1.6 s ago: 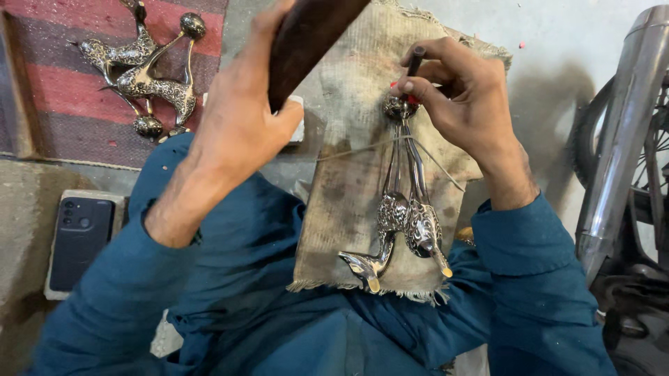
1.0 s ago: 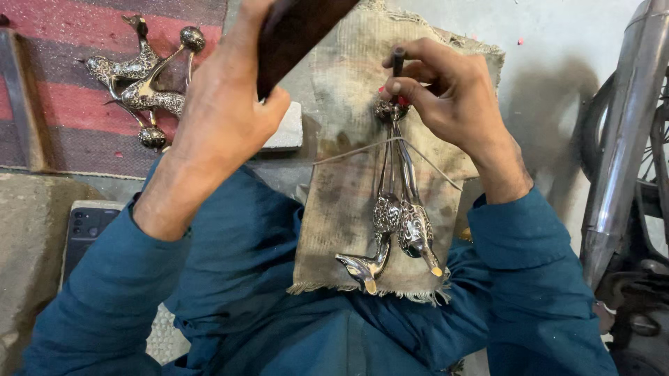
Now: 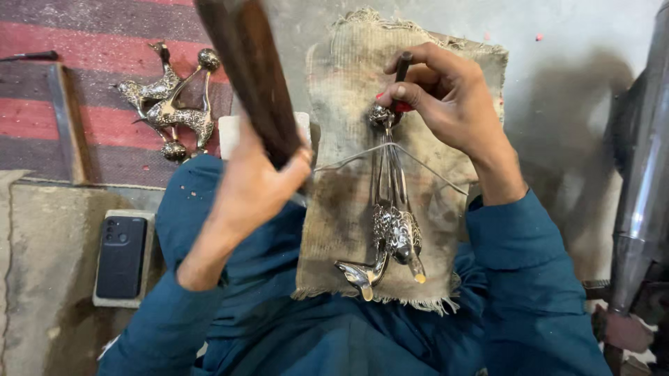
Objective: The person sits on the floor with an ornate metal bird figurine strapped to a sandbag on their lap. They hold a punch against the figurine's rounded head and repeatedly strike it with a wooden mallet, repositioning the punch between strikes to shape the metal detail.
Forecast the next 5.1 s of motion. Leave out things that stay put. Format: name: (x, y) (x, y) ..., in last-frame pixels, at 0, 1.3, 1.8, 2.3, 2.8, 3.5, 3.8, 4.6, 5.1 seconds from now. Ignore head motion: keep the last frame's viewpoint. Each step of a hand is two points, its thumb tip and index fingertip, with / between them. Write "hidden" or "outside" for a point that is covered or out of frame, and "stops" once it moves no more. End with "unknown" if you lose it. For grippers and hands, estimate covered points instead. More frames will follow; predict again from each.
dark wooden mallet stick: (263, 99) (305, 62) (287, 60) (292, 55) (274, 67) (308, 76) (351, 45) (317, 46) (262, 154)
dark metal punch: (399, 78) (393, 83) (390, 81) (395, 76) (395, 77) (400, 95) (401, 91) (400, 89) (499, 65)
left hand: (310, 147)/(283, 93) (282, 104)/(308, 15) (259, 100)/(281, 6) (272, 96)/(293, 1) (239, 101)/(274, 28) (266, 101)/(326, 26) (309, 97)/outside (277, 66)/outside (249, 193)/(254, 137)
right hand: (398, 86)/(393, 66) (392, 91)/(386, 65) (394, 87)/(384, 71) (395, 87)/(389, 61) (395, 87)/(390, 55) (398, 97)/(398, 80) (398, 99)/(398, 79) (398, 101)/(394, 86) (485, 71)/(492, 58)

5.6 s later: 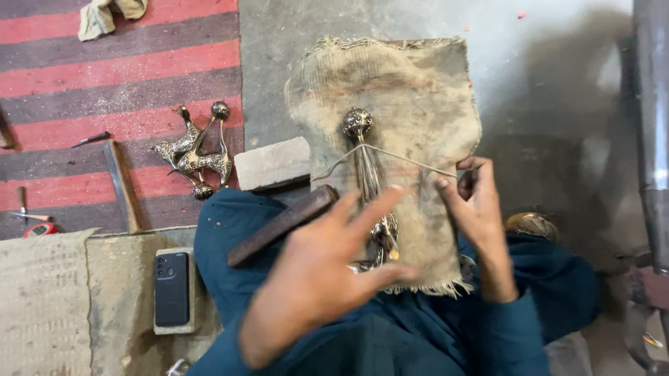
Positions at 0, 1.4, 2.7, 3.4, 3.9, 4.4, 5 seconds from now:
dark wooden mallet stick: (282, 226) (282, 226) (290, 231) (274, 179) (282, 184) (269, 170) (279, 166)
dark metal punch: hidden (380, 113) (337, 146) (331, 155) stops
ornate engraved metal animal figurine: (378, 217) (368, 236) (370, 255) stops
left hand: (398, 267)/(385, 197) (364, 275)/(335, 208) (288, 252)/(274, 230) (281, 218)/(245, 178) (280, 211)/(251, 170) (275, 206)/(244, 167) (279, 203)/(252, 160)
right hand: (441, 178)/(459, 170) (377, 122)/(373, 102) (334, 156)/(331, 136) (333, 163)/(324, 144) (332, 163)/(324, 144) (337, 161)/(325, 144) (335, 159)/(329, 140)

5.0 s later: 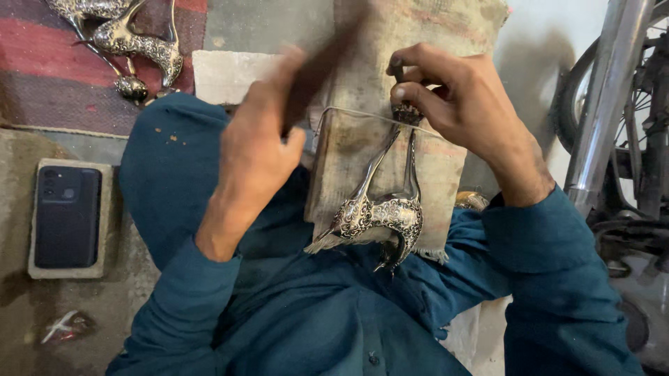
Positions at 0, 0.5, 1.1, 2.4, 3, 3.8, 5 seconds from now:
dark wooden mallet stick: (311, 78) (316, 99) (348, 86) (336, 36) (352, 104) (380, 76) (356, 67)
dark metal punch: (399, 79) (425, 82) (422, 85) (426, 76) (437, 80) (434, 88) (445, 86)
left hand: (295, 127)/(291, 55) (302, 160)/(287, 84) (302, 113)/(341, 36) (320, 97)/(335, 13) (319, 150)/(335, 75) (321, 97)/(395, 35) (327, 127)/(353, 43)
right hand: (400, 90)/(400, 63) (418, 90)/(428, 65) (417, 89)/(423, 64) (424, 82)/(428, 61) (430, 88)/(439, 68) (430, 89)/(436, 63) (438, 91)/(445, 73)

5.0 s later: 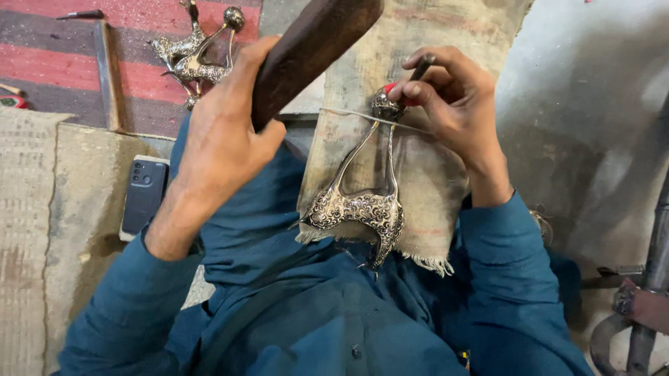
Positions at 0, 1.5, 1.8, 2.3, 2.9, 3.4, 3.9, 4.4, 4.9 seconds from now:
dark wooden mallet stick: (295, 63) (283, 64) (314, 51) (277, 141) (266, 165) stops
dark metal punch: (415, 77) (413, 89) (411, 87) (506, 66) (501, 122) (521, 112) (463, 72) (411, 58) (417, 64)
ornate engraved metal animal figurine: (362, 204) (362, 204) (362, 204) (362, 204) (374, 203) (401, 209) (402, 194) (405, 199) (342, 183)
left hand: (276, 118)/(270, 38) (266, 57)/(322, 14) (291, 69)/outside (261, 171)/(280, 120) (370, 220)/(408, 205) (390, 214)/(422, 187) (387, 213)/(403, 157) (380, 227)/(410, 172) (328, 184)/(369, 159)
right hand: (410, 84)/(410, 64) (407, 91)/(407, 71) (406, 92)/(406, 77) (501, 62)/(505, 53) (491, 123)/(507, 105) (514, 116)/(528, 95) (454, 75)/(464, 50) (403, 69)/(407, 43) (408, 69)/(419, 50)

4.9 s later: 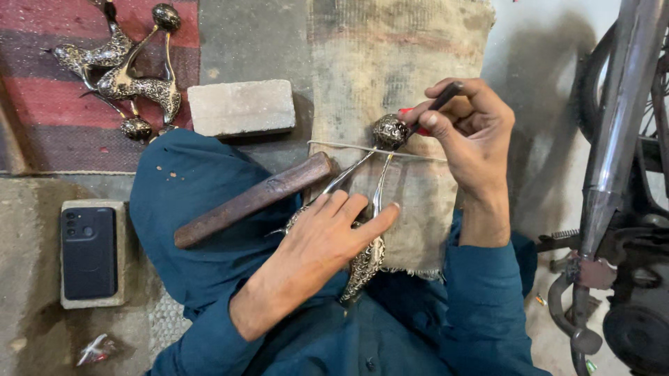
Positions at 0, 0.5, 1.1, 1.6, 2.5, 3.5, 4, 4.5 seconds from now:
dark wooden mallet stick: (254, 201) (262, 190) (306, 159) (326, 155) (344, 143) (318, 150) (284, 122) (255, 167)
dark metal punch: (434, 108) (436, 135) (422, 139) (422, 140) (421, 142) (468, 131) (493, 125) (508, 158)
ornate engraved metal animal figurine: (358, 221) (341, 231) (341, 231) (341, 231) (341, 231) (341, 231) (341, 231) (355, 232)
left hand: (356, 233)/(399, 207) (274, 216)/(263, 177) (300, 221)/(303, 171) (319, 173)/(399, 136) (306, 178)/(378, 140) (299, 166)/(369, 141) (263, 187)/(271, 121) (324, 270)/(376, 244)
right hand: (425, 112)/(434, 93) (423, 138)/(435, 123) (412, 140)/(429, 129) (410, 141)/(425, 125) (410, 142)/(419, 132) (410, 143)/(419, 137) (485, 128)/(507, 103) (501, 154)/(517, 140)

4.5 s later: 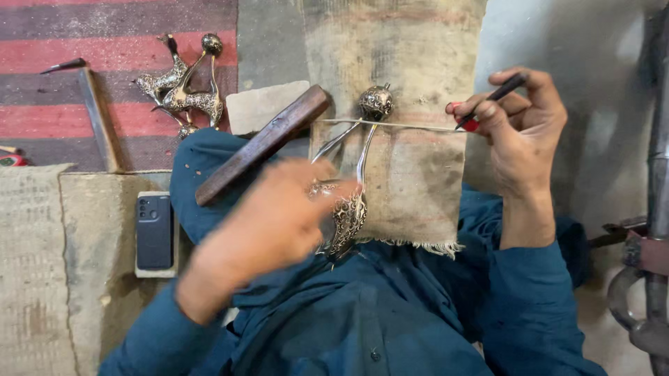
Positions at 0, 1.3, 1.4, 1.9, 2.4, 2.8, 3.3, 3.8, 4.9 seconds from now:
dark wooden mallet stick: (263, 145) (263, 145) (263, 145) (275, 101) (267, 58) (263, 43) (261, 60) (261, 53) (272, 63)
dark metal punch: (490, 100) (387, 55) (373, 58) (363, 62) (364, 63) (363, 60) (363, 60) (365, 53) (373, 63)
ornate engraved metal animal figurine: (347, 193) (385, 187) stops
left hand: (310, 221)/(348, 188) (318, 187)/(311, 129) (276, 155)/(253, 103) (276, 152)/(259, 103) (262, 105)/(241, 23) (256, 86)/(239, 16) (245, 80)/(259, 19) (256, 89)/(251, 12) (255, 103)/(260, 16)
right hand: (482, 97)/(497, 79) (381, 74)/(377, 47) (369, 75)/(365, 48) (360, 72)/(361, 42) (362, 72)/(360, 46) (361, 72)/(357, 43) (360, 69)/(355, 45) (361, 61)/(358, 36) (370, 71)/(367, 43)

